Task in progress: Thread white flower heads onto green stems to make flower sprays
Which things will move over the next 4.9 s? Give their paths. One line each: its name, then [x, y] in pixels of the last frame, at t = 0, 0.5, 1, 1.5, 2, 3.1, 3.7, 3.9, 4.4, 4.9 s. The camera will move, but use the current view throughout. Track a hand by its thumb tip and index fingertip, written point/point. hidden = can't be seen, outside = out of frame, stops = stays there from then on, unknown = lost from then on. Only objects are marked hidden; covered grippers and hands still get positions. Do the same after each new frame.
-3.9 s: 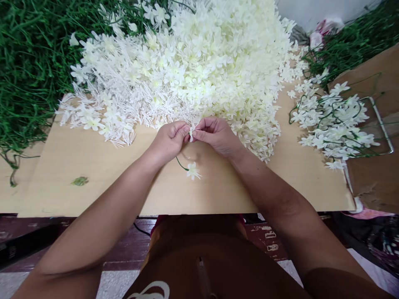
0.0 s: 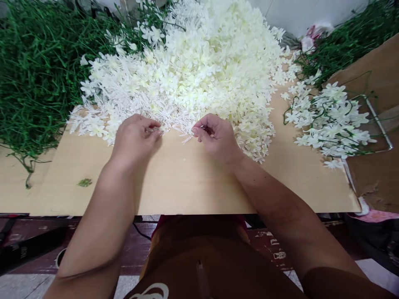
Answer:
white plastic stamen piece: [201, 128] [191, 140] [188, 138] [195, 129] [194, 132] [187, 137] [197, 128] [188, 136] [198, 128] [196, 128]
white flower head: hidden [161, 126] [156, 114] [185, 127] [181, 129] [181, 133] [186, 133] [181, 133] [183, 129] [186, 129]
left hand: [156, 130]/[158, 126] [158, 127]/[157, 126] [156, 121]/[157, 112] [185, 133]/[183, 125] [183, 131]/[177, 123] [186, 137]/[183, 133] [193, 132]/[185, 132] [189, 131]/[181, 133] [186, 132]/[177, 132] [189, 133]/[182, 133]
right hand: [194, 129]/[196, 132] [182, 142]/[186, 145] [178, 143]/[184, 144] [182, 131]/[188, 133] [180, 134]/[189, 137] [185, 137]/[189, 142] [189, 127]/[194, 131] [184, 135]/[188, 141] [185, 127]/[192, 131] [185, 129]/[187, 132]

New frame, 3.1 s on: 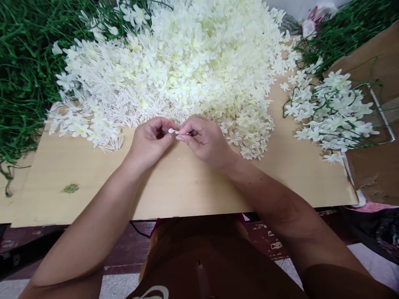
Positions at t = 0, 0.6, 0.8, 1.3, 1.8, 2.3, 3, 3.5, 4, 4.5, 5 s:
white plastic stamen piece: [180, 135] [191, 125] [182, 134] [192, 124] [189, 126] [187, 127] [183, 129] stops
left hand: [180, 135]/[176, 131] [187, 129]/[178, 129] [183, 128]/[174, 131] [179, 129]/[169, 130] [182, 131]/[175, 130] [178, 131]/[173, 131] [184, 134]/[175, 134] [185, 134]/[173, 128] [179, 128]/[173, 127] [184, 130]/[176, 123] [185, 129]/[172, 127]
right hand: [178, 135]/[183, 140] [181, 124]/[187, 128] [177, 133]/[181, 139] [177, 124]/[185, 128] [177, 126]/[180, 129] [172, 124]/[181, 132] [172, 128]/[182, 136] [180, 125]/[183, 132] [185, 123]/[181, 129] [182, 126]/[181, 134] [181, 128]/[179, 124]

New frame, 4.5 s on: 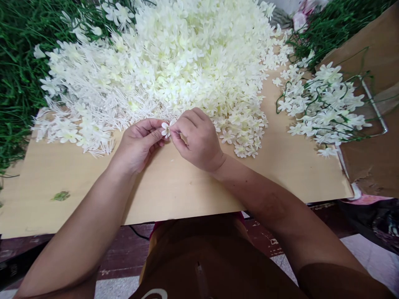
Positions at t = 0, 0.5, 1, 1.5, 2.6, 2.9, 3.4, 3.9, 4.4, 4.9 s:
white plastic stamen piece: [171, 130] [175, 130] [173, 135] [176, 134] [175, 136] [177, 135] [186, 122] [181, 130] [181, 133] [181, 133]
white flower head: [167, 129] [168, 129] [168, 138] [170, 134] [170, 136] [170, 134] [180, 126] [175, 133] stops
green plastic stem: hidden hidden hidden hidden hidden outside [155, 161] [155, 163] stops
left hand: [174, 132]/[166, 125] [176, 130]/[162, 129] [175, 137]/[166, 139] [175, 134]/[165, 139] outside outside [181, 136]/[174, 143] [179, 139]/[174, 148] [177, 142]/[171, 151] [175, 141]/[172, 151]
right hand: [172, 127]/[172, 135] [172, 129]/[170, 125] [171, 132]/[176, 139] [168, 138]/[173, 137] [166, 141]/[177, 140] [159, 145]/[178, 138] [172, 128]/[183, 128] [167, 136]/[181, 136] [168, 137]/[179, 136] [164, 141]/[180, 136]

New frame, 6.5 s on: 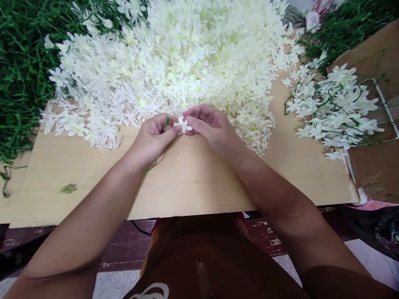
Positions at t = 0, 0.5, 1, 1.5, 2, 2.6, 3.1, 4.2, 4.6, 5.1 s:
white flower head: [183, 125] [183, 125] [182, 123] [184, 124] [183, 128] [185, 128] [190, 124] [184, 135] [186, 142] [187, 145]
green plastic stem: [157, 154] [159, 156] [159, 155] [166, 131] [164, 132] [169, 132] [164, 128] [180, 140] hidden hidden
left hand: [185, 127]/[174, 130] [188, 129]/[178, 130] [186, 123]/[175, 126] [180, 130]/[176, 130] [182, 129]/[174, 131] [186, 133]/[179, 134] [177, 131]/[176, 143] [182, 146]/[174, 158] [184, 151]/[171, 157] [185, 155]/[181, 159]
right hand: [180, 118]/[185, 119] [179, 125]/[189, 127] [177, 130]/[186, 131] [178, 130]/[186, 130] [183, 132]/[186, 135] [188, 133]/[189, 137] [189, 125]/[194, 128] [186, 139]/[190, 139] [188, 147]/[192, 146] [190, 149]/[191, 151]

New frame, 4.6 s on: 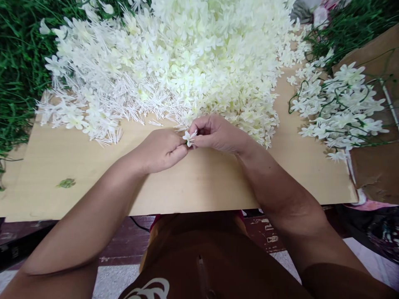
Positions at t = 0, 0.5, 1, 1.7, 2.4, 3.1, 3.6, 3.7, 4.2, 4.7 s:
white flower head: [189, 138] [190, 142] [191, 139] [189, 138] [190, 129] [187, 130] [187, 131] [187, 131] [187, 134] [185, 136]
green plastic stem: hidden hidden hidden [137, 152] [170, 163] [151, 163] [156, 159] [156, 159] [148, 165] [158, 139]
left hand: [187, 147]/[174, 153] [188, 151]/[183, 155] [187, 147]/[181, 150] [190, 147]/[181, 150] [182, 133]/[182, 141] [186, 129]/[180, 143] [186, 125]/[174, 138] [186, 124]/[175, 137] [192, 128]/[175, 142] [194, 128]/[178, 143]
right hand: [191, 144]/[195, 143] [193, 146]/[194, 148] [193, 146]/[196, 146] [194, 148]/[198, 148] [189, 134]/[193, 135] [184, 132]/[189, 135] [184, 135]/[189, 133] [184, 135]/[189, 134] [188, 137]/[192, 140] [188, 139]/[192, 140]

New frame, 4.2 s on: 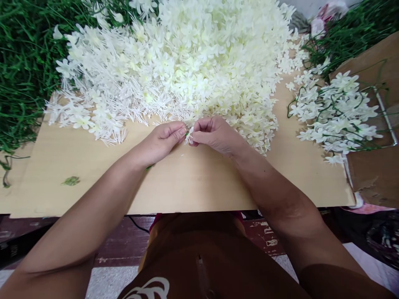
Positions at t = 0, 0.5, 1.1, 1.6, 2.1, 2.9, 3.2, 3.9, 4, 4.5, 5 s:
white flower head: [190, 135] [188, 137] [216, 110] [210, 113] [210, 114] [193, 175] [187, 173] stops
green plastic stem: [152, 164] [162, 139] [177, 102] [173, 107] [174, 110] [195, 150] [202, 149] stops
white plastic stamen piece: hidden hidden hidden hidden hidden hidden [212, 112] [201, 112] [200, 115] [198, 118] [197, 121]
left hand: [195, 129]/[178, 143] [197, 129]/[180, 144] [163, 120]/[164, 92] [169, 124]/[169, 109] [168, 124]/[169, 114] [188, 133]/[186, 134] [184, 123]/[187, 113] [194, 115]/[185, 117] [202, 122]/[192, 125] [200, 123]/[192, 123] [198, 121]/[191, 121]
right hand: [190, 139]/[194, 141] [190, 140]/[194, 141] [209, 109]/[219, 114] [203, 119]/[212, 120] [204, 118]/[215, 120] [214, 134]/[216, 136] [211, 116]/[213, 118] [198, 113]/[199, 115] [197, 116]/[200, 115] [197, 120]/[196, 123] [196, 120]/[193, 123]

